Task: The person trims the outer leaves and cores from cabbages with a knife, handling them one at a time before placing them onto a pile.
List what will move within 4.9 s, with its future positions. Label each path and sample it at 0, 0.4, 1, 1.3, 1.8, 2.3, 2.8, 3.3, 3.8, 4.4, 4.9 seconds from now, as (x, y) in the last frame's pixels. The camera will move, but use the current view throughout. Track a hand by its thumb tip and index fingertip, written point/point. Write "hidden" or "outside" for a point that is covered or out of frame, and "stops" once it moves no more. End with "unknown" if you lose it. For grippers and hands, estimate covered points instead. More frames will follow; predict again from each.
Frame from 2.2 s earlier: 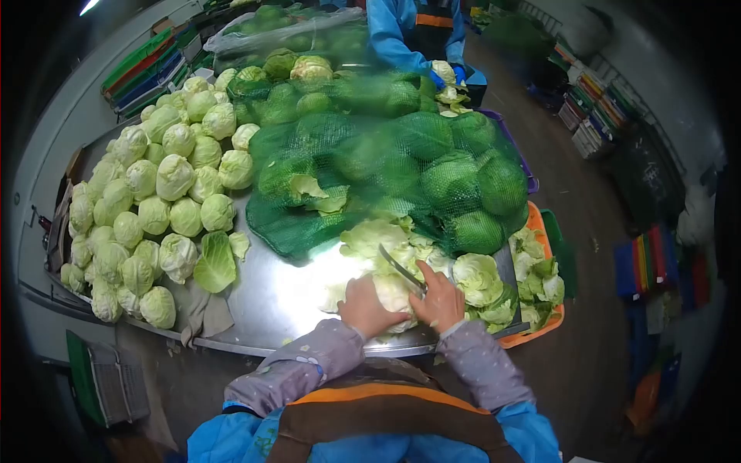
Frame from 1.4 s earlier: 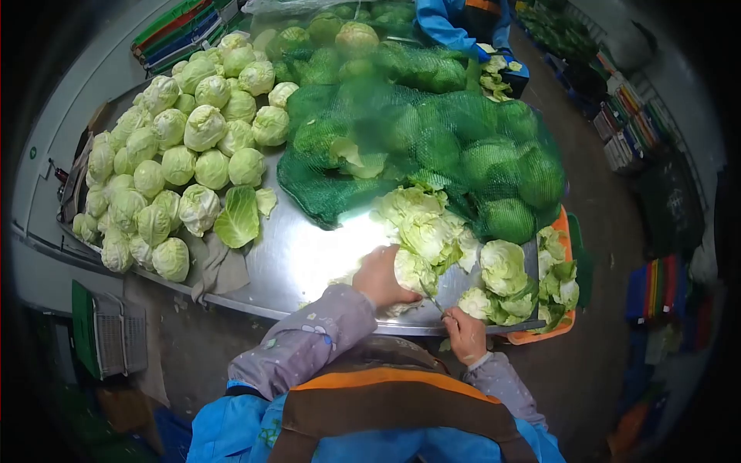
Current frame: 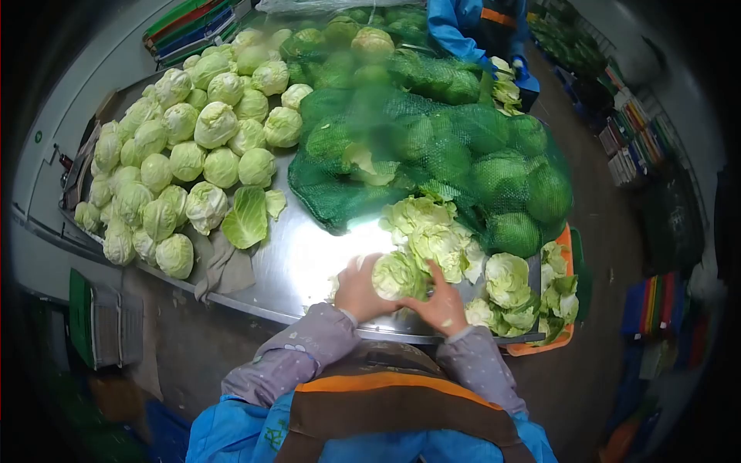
pale cabbage head: (397, 277) (385, 279) (395, 279) (394, 276) (384, 272) (387, 286) (385, 281) (391, 288) (378, 282) (368, 283) (361, 287)
curved metal knife: (430, 281) (449, 259) (431, 262) (421, 256) (431, 264) (411, 246) (415, 244) (418, 241) (422, 239) (414, 278) (425, 260)
left hand: (402, 305)/(378, 254) (390, 304)/(373, 256) (402, 309)/(381, 259) (400, 302)/(380, 255) (392, 299)/(373, 250) (394, 316)/(380, 264) (387, 292)/(380, 256) (384, 259)/(390, 268) (379, 271)/(363, 262) (372, 310)/(351, 257) (358, 304)/(345, 263)
right hand: (407, 295)/(429, 267) (423, 289)/(432, 282) (407, 290)/(418, 272) (410, 289)/(417, 269) (425, 290)/(430, 282) (412, 274)/(415, 270) (421, 279)/(421, 272) (392, 301)/(408, 268) (407, 271)/(411, 259) (400, 296)/(407, 271) (421, 280)/(426, 279)

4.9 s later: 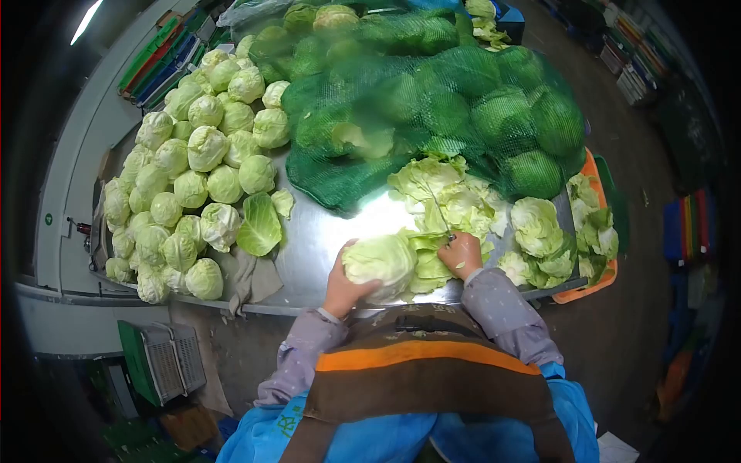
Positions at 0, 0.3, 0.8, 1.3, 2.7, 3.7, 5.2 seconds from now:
pale cabbage head: (379, 266) (357, 262) (352, 266) (351, 260) (377, 259) (343, 263) (312, 293)
curved metal knife: (443, 222) (431, 219) hidden hidden (438, 259) (426, 217) (445, 200)
left hand: (378, 285)/(359, 246) (320, 252)/(351, 237) (350, 243)/(360, 238) (364, 240)/(351, 248) (397, 279)/(367, 232) (364, 278)/(331, 247) (295, 275)/(314, 250)
right hand: (444, 245)/(450, 242) (394, 253)/(396, 191) (395, 249)/(386, 216) (395, 238)/(385, 217) (454, 265)/(461, 259) (418, 230)/(427, 224) (410, 236)/(423, 185)

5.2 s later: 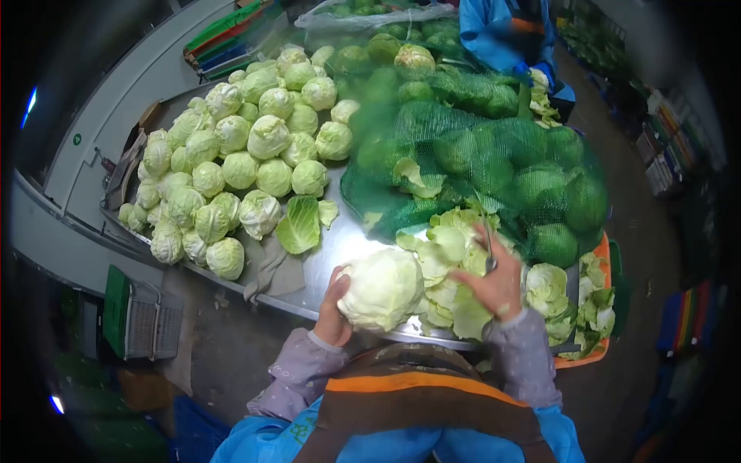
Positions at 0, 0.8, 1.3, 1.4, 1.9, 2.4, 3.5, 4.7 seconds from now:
pale cabbage head: (381, 289) (381, 336) (381, 338) (380, 329) (245, 213) (229, 186) stops
curved metal knife: (489, 245) (446, 337) (471, 302) (477, 293) (459, 309) (458, 311) (619, 305) (565, 287)
heap of loose cabbage leaves: (455, 264) (455, 264) (455, 264) (455, 264) (455, 264) (455, 264) (592, 295) (592, 300)
left hand: (345, 276)/(361, 261) (374, 359)/(375, 293) (375, 369)/(363, 295) (373, 358)/(362, 292) (248, 204)/(229, 198) (234, 187)/(216, 168) (584, 326)/(590, 312) (465, 174)/(464, 169)
right hand: (453, 268)/(474, 229) (462, 327)/(454, 325) (480, 311)/(480, 311) (475, 310)/(472, 311) (464, 318)/(459, 318) (458, 316)/(454, 312) (597, 314)/(599, 303) (547, 300)/(547, 299)

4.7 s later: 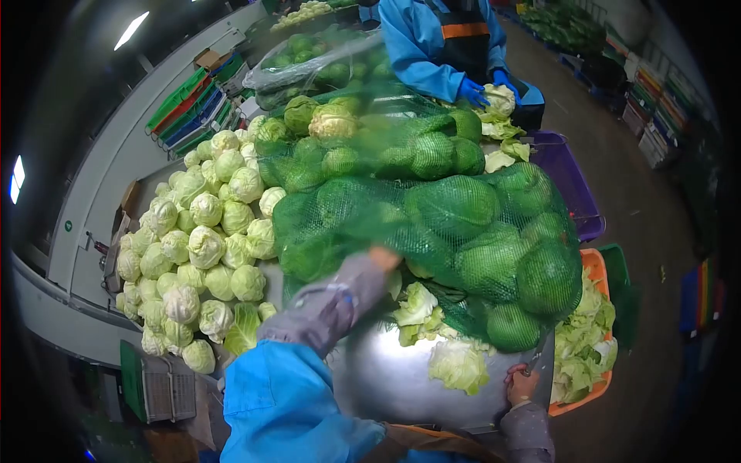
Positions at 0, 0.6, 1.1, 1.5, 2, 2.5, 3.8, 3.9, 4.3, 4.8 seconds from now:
pale cabbage head: hidden (360, 315) (374, 392) (389, 390) (401, 399) (399, 395) (395, 401) (391, 402) (387, 411) (390, 408)
curved metal knife: (536, 357) (536, 356) (447, 403) (424, 370) (420, 399) (427, 395) (418, 373) (421, 374) (399, 398) (413, 396)
left hand: (399, 254)/(400, 246) (384, 283)/(379, 271) (381, 409)/(355, 371) (393, 416)/(373, 385) (407, 421)/(382, 384) (409, 414)/(379, 379) (386, 395)/(375, 372) (378, 393)/(370, 372) (374, 414)/(372, 391) (355, 388)/(353, 370)
right hand: (514, 373)/(512, 373) (517, 369)/(516, 368) (446, 404)/(447, 395) (405, 405)/(416, 387) (438, 419)/(439, 409) (440, 405)/(440, 400) (415, 405)/(425, 384) (411, 408)/(421, 385) (401, 414)/(409, 388) (408, 412)/(416, 387)

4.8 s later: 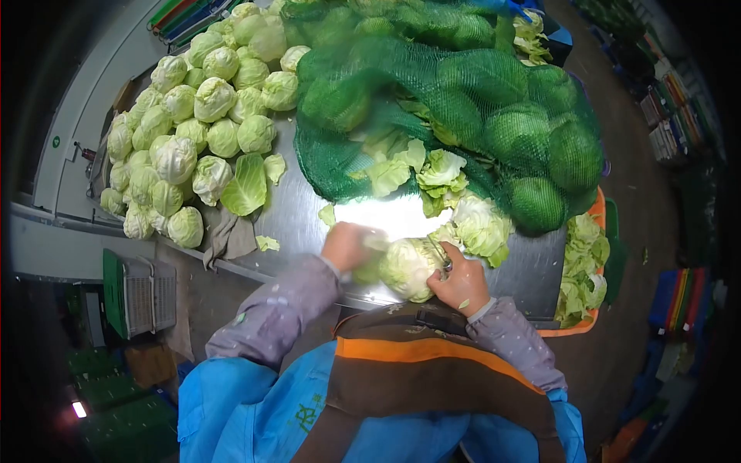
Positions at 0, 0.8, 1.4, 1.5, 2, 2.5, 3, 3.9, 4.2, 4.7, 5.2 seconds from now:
pale cabbage head: (412, 269) (407, 241) (432, 241) (432, 241) (440, 241) (439, 262) (425, 261) (440, 263) stops
curved metal knife: (440, 255) (467, 272) (441, 227) (440, 227) (463, 219) (454, 201) (452, 224) (459, 247) (461, 254) (454, 257) (454, 252)
left hand: (372, 244)/(372, 222) (414, 263)/(390, 220) (441, 252)/(413, 204) (439, 252)/(413, 205) (443, 264)/(420, 213) (437, 294)/(418, 236) (424, 291)/(395, 231) (445, 291)/(423, 231) (448, 283)/(414, 232) stops
right hand: (433, 273)/(443, 245) (463, 278)/(471, 268) (458, 246)/(467, 220) (456, 243)/(465, 219) (461, 233)/(466, 224) (462, 226)/(468, 220) (433, 266)/(443, 232) (461, 266)/(464, 252) (461, 270)/(468, 250) (465, 281)/(470, 258) (466, 270)/(464, 262)

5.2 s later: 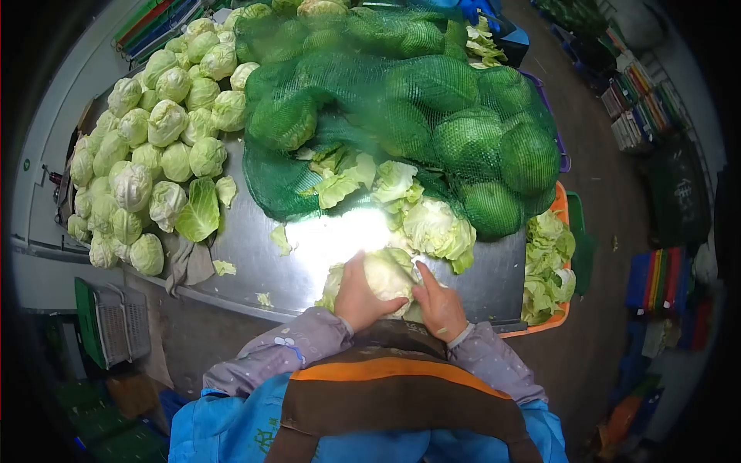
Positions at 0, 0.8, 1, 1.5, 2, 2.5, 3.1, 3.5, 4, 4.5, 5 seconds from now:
pale cabbage head: (388, 278) (378, 284) (380, 276) (392, 276) (394, 268) (388, 264) (397, 280) (355, 282) (352, 283) (387, 263) (383, 264)
curved metal knife: (405, 266) (430, 227) (451, 216) (420, 244) (416, 225) (407, 254) (396, 248) (417, 237) (390, 284) (416, 252) (409, 236)
left hand: (400, 301)/(360, 249) (380, 302)/(352, 264) (373, 291)/(344, 267) (379, 284)/(356, 267) (391, 296)/(375, 232) (398, 291)/(365, 238) (397, 307)/(384, 247) (350, 312)/(346, 251) (336, 277)/(344, 281) (396, 291)/(363, 239) (394, 292)/(360, 242)
right hand: (419, 284)/(418, 274) (422, 253)/(434, 245) (416, 257)/(431, 235) (399, 296)/(414, 253) (401, 277)/(408, 240) (413, 273)/(423, 245) (417, 268)/(416, 251) (427, 258)/(430, 254) (373, 301)/(383, 251) (418, 275)/(429, 244) (408, 258)/(416, 243)

